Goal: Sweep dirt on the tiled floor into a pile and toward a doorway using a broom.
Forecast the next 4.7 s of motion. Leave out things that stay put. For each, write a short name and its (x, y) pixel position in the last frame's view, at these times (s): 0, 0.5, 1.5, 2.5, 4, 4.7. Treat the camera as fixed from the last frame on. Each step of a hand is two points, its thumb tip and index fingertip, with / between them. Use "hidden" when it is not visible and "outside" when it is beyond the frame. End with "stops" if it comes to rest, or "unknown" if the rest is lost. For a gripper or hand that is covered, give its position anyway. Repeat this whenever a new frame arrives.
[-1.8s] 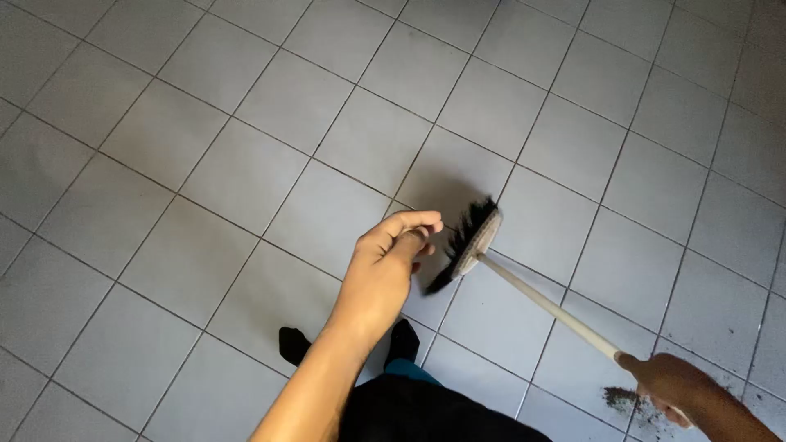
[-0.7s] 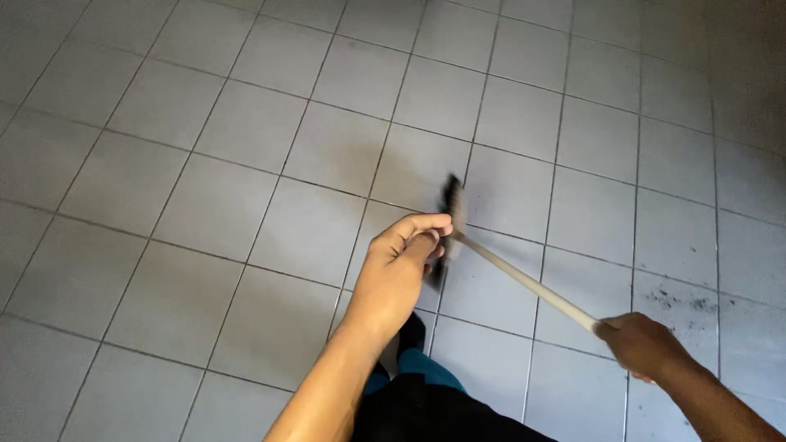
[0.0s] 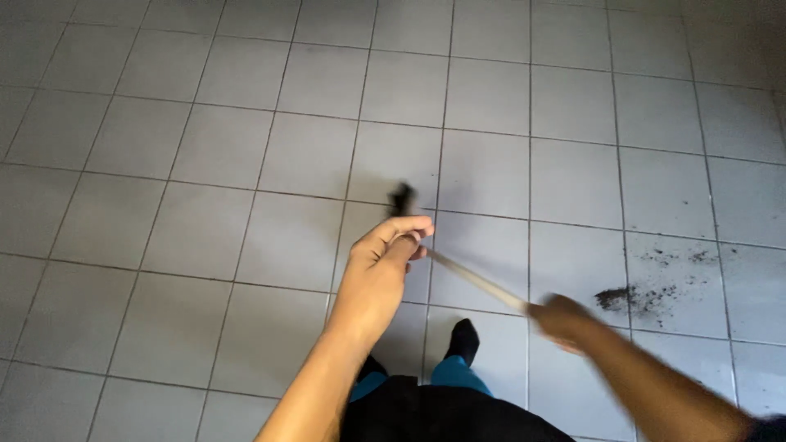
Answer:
broom with pale handle and black bristles: (462, 271) (499, 257) (455, 267) (453, 279) (500, 327) (482, 298)
left hand: (410, 236)/(434, 229) (464, 222)/(485, 214) (454, 205)/(478, 201) (449, 202)/(471, 207) (471, 253)/(491, 258) (473, 259)/(494, 267)
right hand: (525, 306)/(538, 326) (577, 306)/(597, 336) (509, 327)/(531, 364) (489, 342)/(506, 381) (565, 392)/(592, 427) (520, 364)/(538, 404)

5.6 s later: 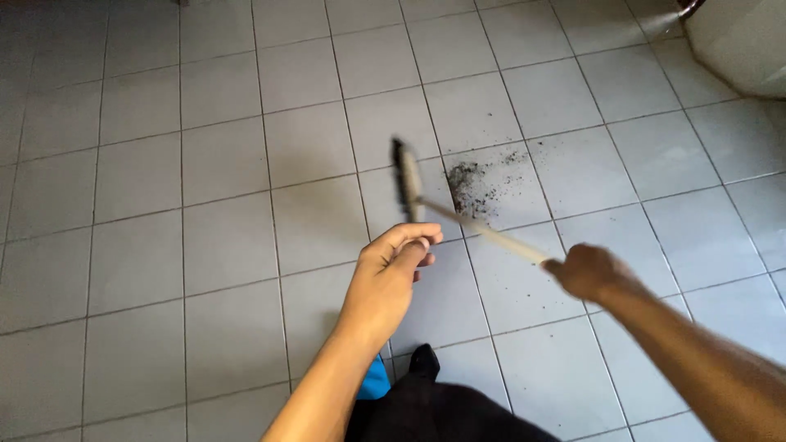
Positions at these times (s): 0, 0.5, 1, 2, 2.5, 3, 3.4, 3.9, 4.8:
broom with pale handle and black bristles: (474, 226) (425, 316) (511, 247) (454, 261) (527, 292) (648, 401) (596, 438) (543, 339) (522, 345)
left hand: (420, 244)/(439, 235) (429, 238)/(447, 231) (433, 238)/(452, 233) (457, 201)/(478, 203) (526, 242)/(545, 252) (563, 287)/(582, 298) (541, 283)/(557, 294) (530, 269)/(547, 279) (526, 263)/(545, 275)
right hand: (545, 265)/(572, 281) (473, 340)/(494, 364) (555, 270)/(580, 285) (491, 323)/(490, 339) (550, 373)/(543, 398) outside outside (574, 421)/(583, 423) (549, 433)/outside

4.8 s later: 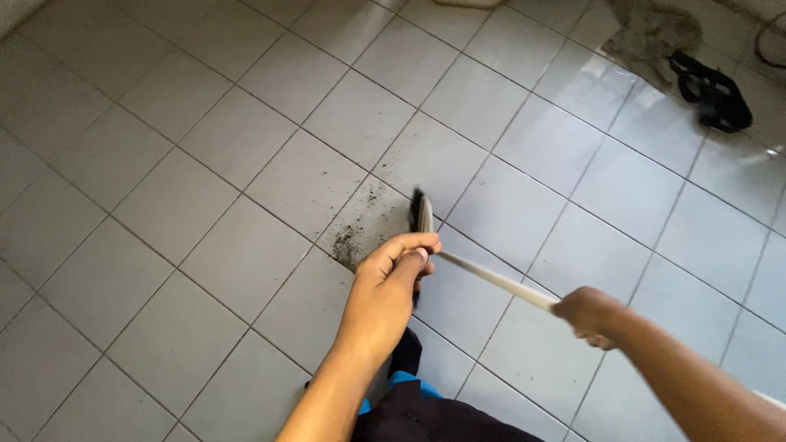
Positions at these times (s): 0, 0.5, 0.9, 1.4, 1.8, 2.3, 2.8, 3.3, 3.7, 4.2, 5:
broom with pale handle and black bristles: (484, 274) (531, 316) (461, 266) (360, 288) (338, 310) (371, 183) (343, 265) (373, 164) (349, 236) (380, 260) (357, 243)
left hand: (420, 253)/(441, 245) (390, 265)/(410, 257) (351, 268)/(371, 257) (272, 259)/(292, 243) (231, 255)/(250, 238) (223, 259)/(242, 242) (234, 258)/(246, 237) (222, 269)/(237, 249) (221, 272)/(235, 252) (215, 280)/(230, 256) (230, 247)/(243, 225)
right hand: (556, 312)/(568, 325) (596, 355)/(617, 367) (524, 299)/(531, 315) (415, 296)/(442, 312) (350, 310)/(374, 298) (417, 164)/(438, 160) (395, 247)/(425, 246) (421, 147)/(442, 143) (408, 213)/(439, 212) (422, 231)/(445, 220) (428, 216)/(456, 214)

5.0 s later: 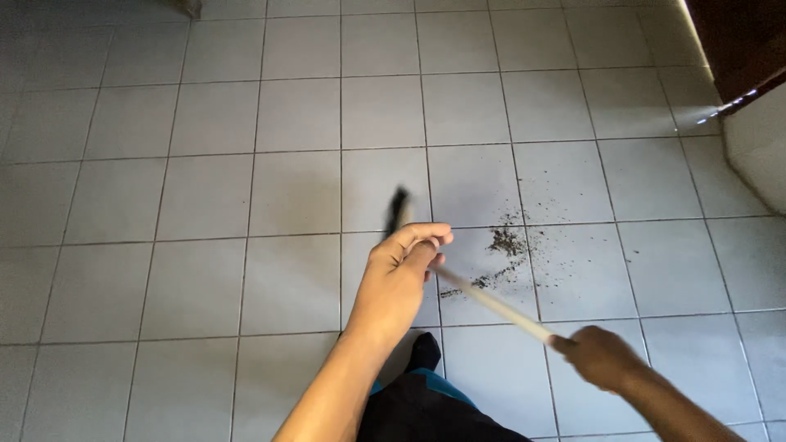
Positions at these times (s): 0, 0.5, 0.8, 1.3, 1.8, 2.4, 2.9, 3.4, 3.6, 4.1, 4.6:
broom with pale handle and black bristles: (472, 290) (555, 252) (548, 220) (558, 238) (542, 194) (591, 218) (505, 222) (528, 236) (551, 197) (467, 229) (508, 234)
left hand: (429, 243)/(451, 235) (459, 236)/(478, 228) (485, 230)/(502, 223) (509, 223)/(523, 214) (537, 208)/(549, 196) (541, 186)/(553, 179) (525, 173)/(538, 166) (486, 169)/(500, 163) (484, 166)/(497, 158) (473, 167)/(488, 159) (458, 152)/(473, 145)
right hand: (552, 342)/(577, 370) (624, 274)/(648, 285) (631, 255)/(662, 273) (641, 246)/(671, 258) (620, 213)/(648, 231) (666, 231)/(698, 239) (560, 242)/(589, 261) (610, 247)/(639, 257) (622, 219)/(647, 228) (495, 238)/(517, 252) (578, 251)/(600, 262)

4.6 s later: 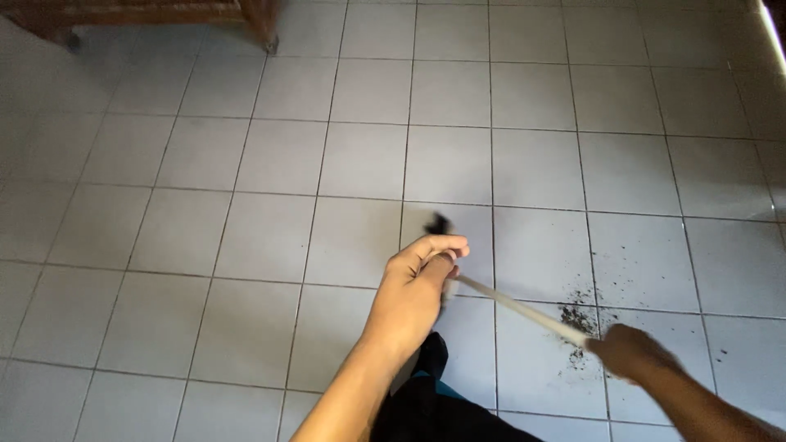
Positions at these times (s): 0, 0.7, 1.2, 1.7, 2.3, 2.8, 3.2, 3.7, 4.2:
broom with pale handle and black bristles: (513, 304) (443, 286) (576, 309) (444, 261) (497, 290) (415, 230) (437, 254) (495, 246) (399, 201)
left hand: (447, 258)/(467, 250) (443, 236)/(465, 230) (468, 228)/(490, 226) (430, 207)/(455, 204) (389, 191)/(413, 192) (371, 159)/(396, 160) (375, 135)/(397, 141) (386, 111)/(406, 118) (383, 81)/(405, 87)
right hand: (584, 345)/(606, 363) (464, 300)/(483, 320) (629, 374)/(645, 399) (478, 294)/(497, 316) (549, 349)/(562, 377) (445, 284)/(459, 307) (469, 313)/(491, 320) (522, 325)/(527, 356) (419, 231)/(434, 249)

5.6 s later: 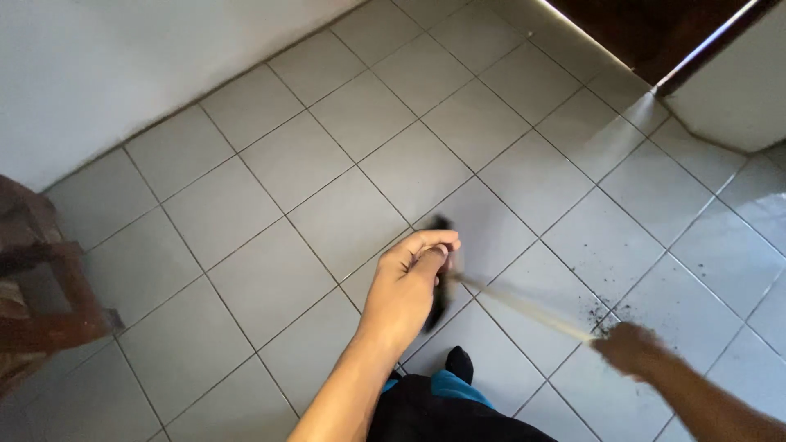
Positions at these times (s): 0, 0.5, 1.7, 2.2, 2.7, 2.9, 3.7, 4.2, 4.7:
broom with pale handle and black bristles: (513, 303) (491, 273) (498, 279) (547, 302) (518, 255) (486, 261) (512, 244) (556, 272) (601, 224)
left hand: (439, 249)/(459, 243) (462, 240)/(481, 236) (521, 223)/(537, 224) (527, 214)/(543, 219) (535, 187)/(550, 191) (527, 182)/(546, 183) (529, 165)/(545, 169) (541, 159)/(555, 165) (567, 160)/(580, 171)
right hand: (590, 342)/(611, 362) (547, 320)/(570, 353) (550, 327)/(562, 340) (610, 360)/(630, 383) (559, 300)/(575, 333) (514, 286)/(529, 304) (551, 283)/(571, 319) (615, 311)/(630, 330) (661, 292)/(679, 330)

